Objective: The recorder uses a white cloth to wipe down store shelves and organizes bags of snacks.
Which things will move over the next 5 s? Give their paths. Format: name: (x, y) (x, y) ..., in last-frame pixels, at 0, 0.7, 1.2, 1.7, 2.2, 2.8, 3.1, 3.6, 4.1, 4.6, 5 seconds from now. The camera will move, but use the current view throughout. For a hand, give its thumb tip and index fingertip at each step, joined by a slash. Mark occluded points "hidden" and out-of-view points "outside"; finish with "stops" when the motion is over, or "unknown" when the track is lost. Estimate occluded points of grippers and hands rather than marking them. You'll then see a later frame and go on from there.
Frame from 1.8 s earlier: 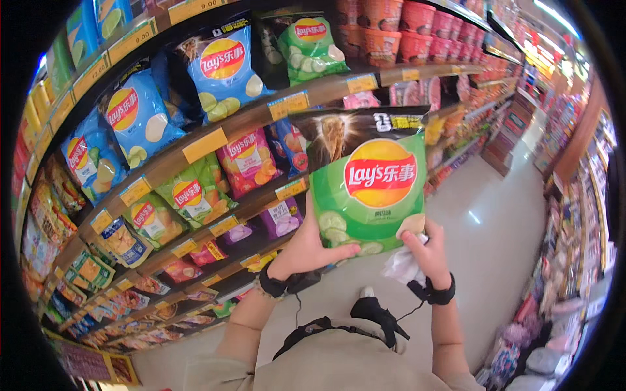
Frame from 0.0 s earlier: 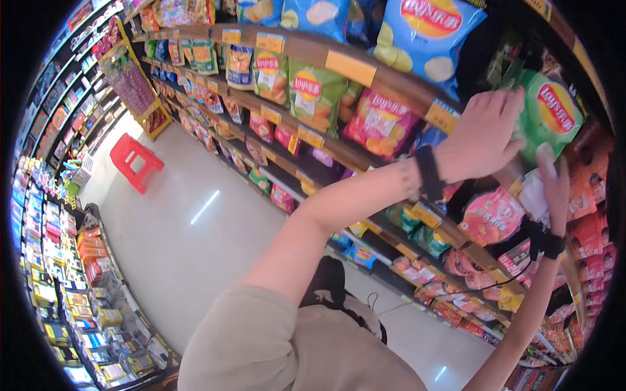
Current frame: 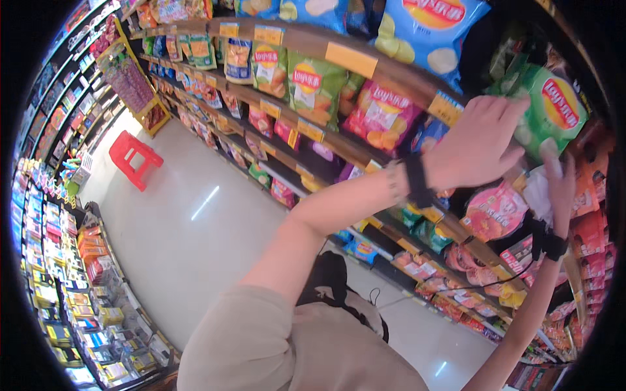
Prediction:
green Lay's cucumber chip bag: (551, 112) (539, 109) (539, 109) (539, 109) (539, 109) (539, 109) (539, 109) (539, 109) (539, 109) (539, 109) hidden
white cloth: (538, 192) (424, 206) (331, 150) (325, 149) (295, 157) (295, 191) (253, 181) (156, 163) (174, 162) (148, 161) (118, 156)
left hand: (519, 151)/(525, 102) (357, 112)/(335, 73) (314, 93)/(291, 63) (314, 100)/(303, 70) (288, 150)/(305, 131) (287, 191)/(292, 173) (252, 197)/(250, 175) (165, 178)/(170, 171) (168, 172)/(176, 164) (144, 169)/(150, 164) (117, 160)/(119, 154)
right hand: (551, 155)/(564, 151) (435, 182)/(453, 162) (339, 125)/(351, 107) (331, 126)/(341, 109) (304, 135)/(310, 135) (291, 188)/(301, 178) (252, 181)/(258, 174) (108, 141)/(110, 142) (58, 178)/(62, 176) (61, 151)/(64, 154) (108, 135)/(110, 124)

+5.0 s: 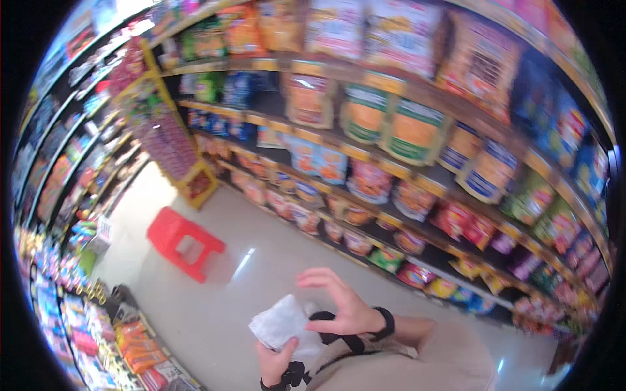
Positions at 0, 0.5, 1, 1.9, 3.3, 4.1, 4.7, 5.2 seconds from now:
white cloth: (285, 326) (199, 296) (148, 245) (178, 145) (197, 58) (197, 51) (196, 50) (204, 47)
left hand: (295, 339)/(277, 320) (209, 308)/(204, 296) (142, 258)/(144, 252) (167, 153)/(170, 149) (187, 47)/(189, 44) (188, 45)/(195, 42) (178, 52)/(165, 42) (182, 52)/(168, 42)
right hand: (307, 325)/(301, 297) (199, 303)/(189, 287) (144, 251)/(143, 238) (181, 147)/(179, 144) (190, 53)/(195, 51) (194, 45)/(192, 47) (190, 48)/(197, 40) (196, 40)/(206, 35)

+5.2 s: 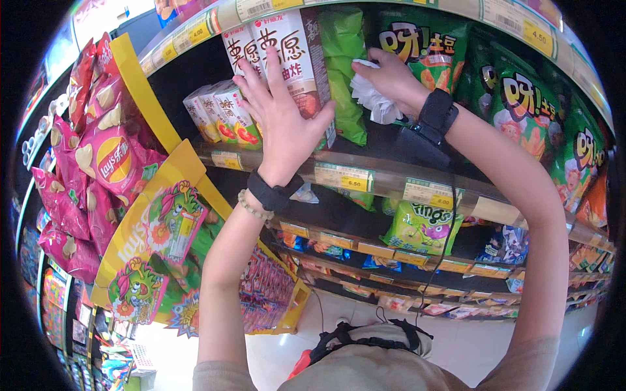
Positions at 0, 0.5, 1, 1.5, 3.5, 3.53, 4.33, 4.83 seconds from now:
white cloth: (374, 96) (431, 97) (532, 202) (420, 306) (395, 130) (394, 121) (377, 92) (365, 75)
lime green onion rings bag: (343, 73) (376, 78) (445, 167) (368, 282) (352, 200) stops
lime green onion rings bag: hidden hidden (354, 61) (354, 61) (354, 61) (354, 61) (335, 37) (356, 96)
left hand: (330, 104)/(270, 50) (330, 104)/(260, 56) (383, 217)/(352, 137) (354, 316)/(348, 280) (314, 200)/(312, 164) (312, 181)/(300, 140) (330, 122)/(263, 66) (333, 120)/(264, 64)
right hand: (351, 66)/(362, 56) (411, 58)/(406, 54) (509, 176)/(500, 148) (412, 284)/(411, 272) (369, 122)/(372, 98) (366, 104)/(371, 88) (333, 71)/(334, 65) (362, 73)/(369, 67)

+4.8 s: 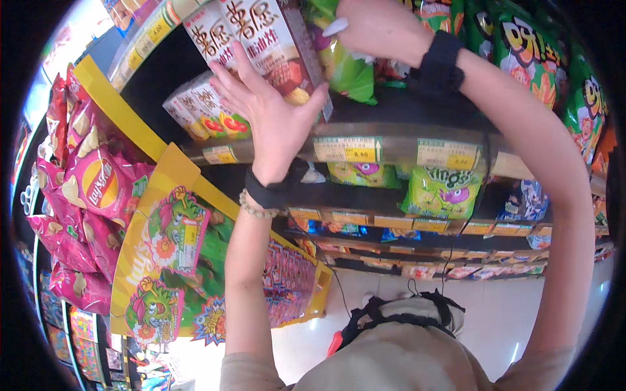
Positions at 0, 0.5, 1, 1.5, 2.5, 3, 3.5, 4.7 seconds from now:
white cloth: (350, 39) (461, 75) (436, 181) (410, 244) (378, 203) (369, 178) (377, 197) (481, 105)
lime green onion rings bag: (344, 61) (405, 90) (461, 180) (370, 215) (350, 184) (347, 169) (348, 169) hidden
left hand: (325, 90)/(240, 45) (320, 85)/(251, 43) (329, 277)/(319, 192) (331, 254)/(337, 237) (333, 198)/(324, 177) (349, 182)/(328, 167) (350, 182)/(314, 159) (451, 198)/(457, 153)
right hand: (346, 37)/(353, 30) (439, 27)/(435, 31) (540, 192)/(547, 173) (405, 239)/(408, 234) (378, 200)/(382, 193) (354, 181)/(375, 182) (358, 183)/(380, 182) (458, 80)/(461, 40)

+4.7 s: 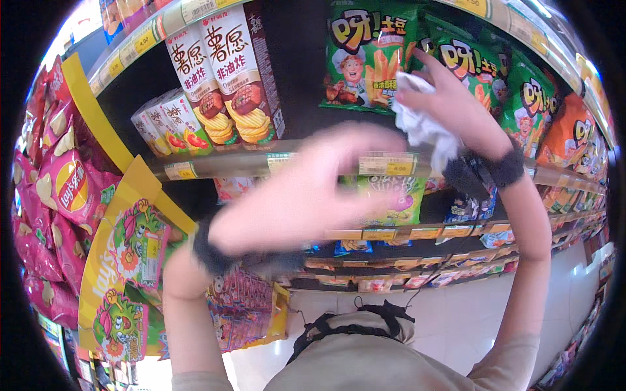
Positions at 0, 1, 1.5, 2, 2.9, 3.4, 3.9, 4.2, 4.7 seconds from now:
white cloth: (424, 119) (455, 103) (473, 255) (367, 362) outside (340, 309) (411, 116) (337, 88) (341, 80)
dark green Orion potato sticks bag: (369, 57) (382, 65) (381, 226) outside outside outside stops
dark green Orion potato sticks bag: hidden hidden hidden hidden hidden (357, 39) (357, 39) (343, 36) (332, 41)
left hand: (396, 196)/(400, 160) (371, 70)/(342, 53) (407, 292)/(331, 254) (365, 389)/outside outside (356, 320)/(350, 313) (425, 69)/(416, 68) (320, 46)/(321, 55) (334, 57)/(332, 60)
right hand: (403, 98)/(408, 62) (431, 77)/(416, 76) (463, 249)/(437, 197) (358, 373)/(335, 374) outside (331, 307)/(321, 301) (404, 83)/(394, 56) (330, 71)/(335, 68) (335, 57)/(333, 60)

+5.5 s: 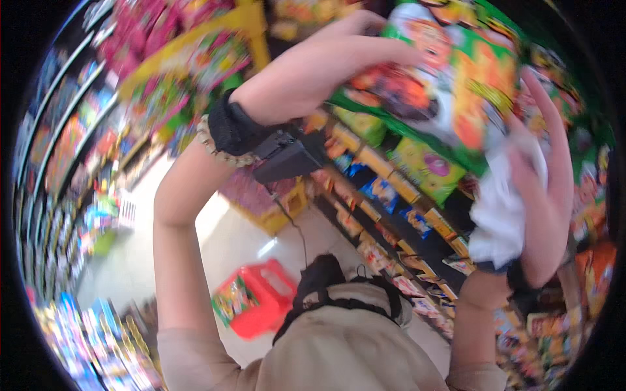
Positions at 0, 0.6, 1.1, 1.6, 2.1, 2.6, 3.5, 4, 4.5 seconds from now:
white cloth: (504, 203) (291, 301) (231, 329) (220, 374) (308, 320) (467, 200) (476, 61) (432, 63) (422, 61)
dark green Orion potato sticks bag: (440, 73) (216, 310) (182, 334) (191, 324) (199, 299) (199, 299) hidden hidden hidden
left hand: (420, 59)/(405, 46) (270, 313)/(258, 301) (259, 335)/(264, 331) (262, 330)/(268, 334) (279, 332)/(287, 338) (322, 244)/(323, 244) (355, 83)/(363, 74) (384, 93)/(390, 71) (386, 93)/(391, 67)
right hand: (501, 160)/(524, 91) (278, 292)/(265, 271) (232, 331)/(225, 322) outside (255, 345)/(242, 334) (476, 196)/(467, 156) (474, 52)/(486, 57) (443, 64)/(449, 58) (412, 69)/(419, 64)

